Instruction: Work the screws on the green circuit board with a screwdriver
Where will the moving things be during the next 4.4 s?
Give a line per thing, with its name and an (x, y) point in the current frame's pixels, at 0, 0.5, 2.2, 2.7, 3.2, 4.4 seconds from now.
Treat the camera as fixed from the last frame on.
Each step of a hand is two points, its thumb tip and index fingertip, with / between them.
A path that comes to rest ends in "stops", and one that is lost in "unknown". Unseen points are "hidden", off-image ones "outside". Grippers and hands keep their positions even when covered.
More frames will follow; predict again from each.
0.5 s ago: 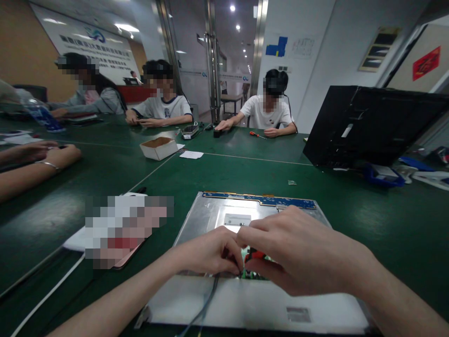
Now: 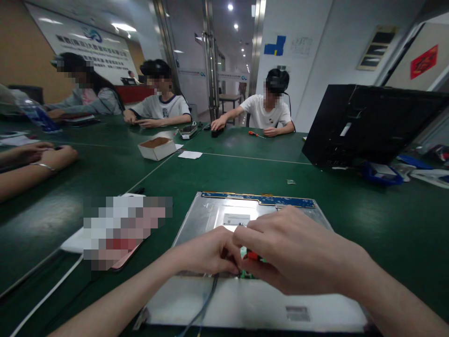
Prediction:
orange and black screwdriver: (253, 256) (255, 255) (258, 297) (256, 280) (254, 265) (250, 239)
right hand: (248, 263)/(250, 260) (246, 261)/(249, 259) outside/(249, 334) unknown

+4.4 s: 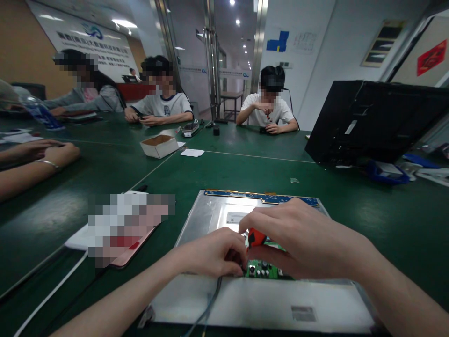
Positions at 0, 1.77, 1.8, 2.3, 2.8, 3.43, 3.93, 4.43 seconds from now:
orange and black screwdriver: (256, 239) (258, 251) (258, 251) (259, 256) (261, 252) stops
right hand: (252, 250)/(247, 243) (249, 261)/(256, 258) (251, 258)/(257, 257) (250, 262)/(257, 258) (254, 263)/(258, 260) (258, 267)/(259, 258) (250, 267)/(255, 258) (255, 258)/(259, 258)

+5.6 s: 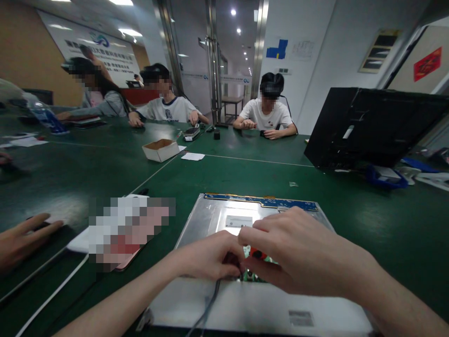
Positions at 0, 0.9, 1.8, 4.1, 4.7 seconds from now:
right hand: (251, 258)/(255, 258) (254, 272)/(254, 263) (250, 267)/(255, 262) (249, 266)/(254, 261) (252, 271)/(253, 262)

